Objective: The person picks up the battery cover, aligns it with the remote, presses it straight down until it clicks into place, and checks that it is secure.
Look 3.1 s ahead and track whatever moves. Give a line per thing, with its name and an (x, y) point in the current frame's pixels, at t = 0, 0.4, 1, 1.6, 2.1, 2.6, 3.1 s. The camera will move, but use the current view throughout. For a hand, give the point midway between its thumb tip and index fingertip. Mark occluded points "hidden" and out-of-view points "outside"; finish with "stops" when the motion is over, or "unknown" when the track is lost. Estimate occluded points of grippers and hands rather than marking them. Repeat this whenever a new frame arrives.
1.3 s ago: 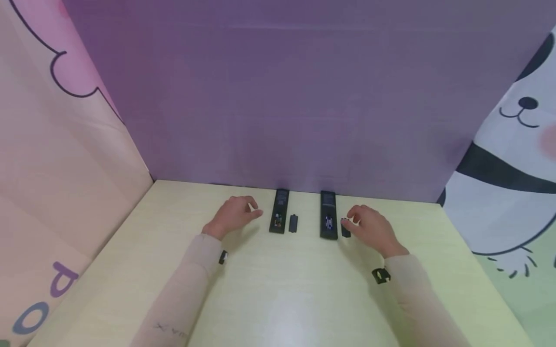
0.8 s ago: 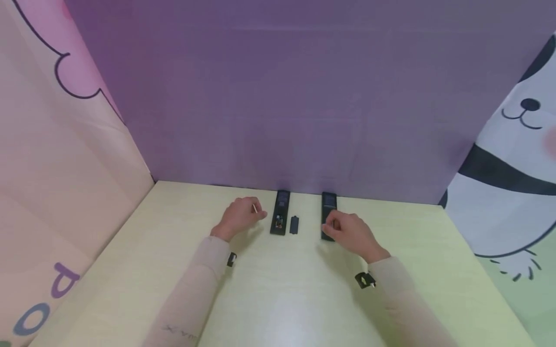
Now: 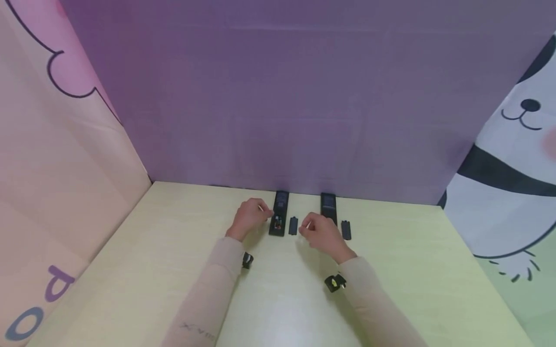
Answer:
right hand: (302, 229) (296, 225) stops

